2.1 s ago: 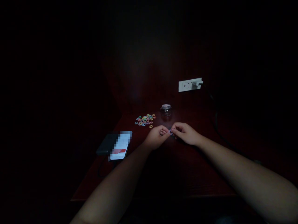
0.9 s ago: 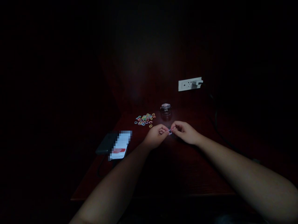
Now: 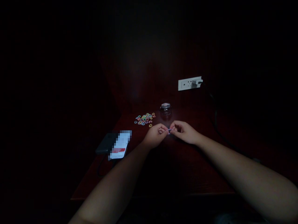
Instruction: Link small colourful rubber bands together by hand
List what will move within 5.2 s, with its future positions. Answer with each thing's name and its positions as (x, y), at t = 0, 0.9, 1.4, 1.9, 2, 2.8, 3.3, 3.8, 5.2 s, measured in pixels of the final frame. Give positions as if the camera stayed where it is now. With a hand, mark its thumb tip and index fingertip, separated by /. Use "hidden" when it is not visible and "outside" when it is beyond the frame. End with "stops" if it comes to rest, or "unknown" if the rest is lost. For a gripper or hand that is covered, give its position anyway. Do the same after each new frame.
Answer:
yellow rubber band: hidden hidden hidden hidden hidden hidden (175, 124) (175, 124) (160, 130)
left hand: (170, 132)/(168, 131) (170, 132)/(168, 130) (170, 133)/(168, 130) (170, 134)/(167, 131) (170, 134)/(168, 131) (171, 135)/(169, 133) (167, 131)/(167, 131) (164, 126)/(165, 124) (158, 132)/(160, 132)
right hand: (169, 132)/(171, 132) (169, 132)/(172, 133) (170, 132)/(173, 133) (169, 133)/(171, 134) (169, 133)/(171, 134) (170, 131)/(172, 133) (190, 114)/(189, 116) (179, 130)/(172, 127) (176, 128)/(171, 126)

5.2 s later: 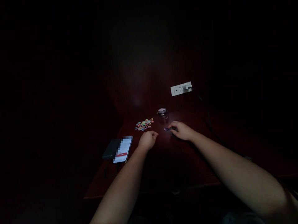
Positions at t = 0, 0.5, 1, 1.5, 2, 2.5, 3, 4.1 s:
left hand: (156, 136)/(158, 135) (159, 137)/(159, 136) (156, 135)/(155, 134) (146, 130)/(146, 126) (150, 126)/(149, 126) (162, 129)/(162, 129) (166, 132)/(164, 131) (167, 131)/(166, 129)
right hand: (172, 130)/(168, 129) (167, 139)/(163, 131) (176, 130)/(170, 120) (173, 131)/(166, 126) (171, 130)/(166, 127) (166, 131)/(164, 129) (166, 131)/(167, 133) (167, 129)/(167, 130)

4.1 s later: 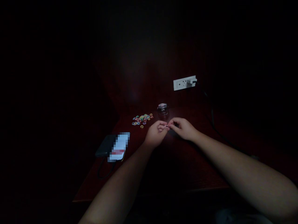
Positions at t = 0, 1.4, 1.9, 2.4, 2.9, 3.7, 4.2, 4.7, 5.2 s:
left hand: (169, 128)/(167, 126) (169, 131)/(168, 130) (168, 131)/(168, 130) (167, 130)/(167, 131) (166, 134)/(163, 134) (163, 128)/(162, 126) (167, 132)/(168, 131) stops

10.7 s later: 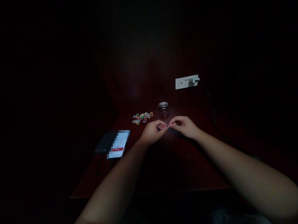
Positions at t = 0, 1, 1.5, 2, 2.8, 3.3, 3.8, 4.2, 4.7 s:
right hand: (169, 126)/(169, 126) (169, 127)/(168, 127) (169, 128)/(168, 127) (168, 126)/(169, 126) (169, 127)/(170, 127) (174, 120)/(175, 121) (170, 125)/(172, 126) stops

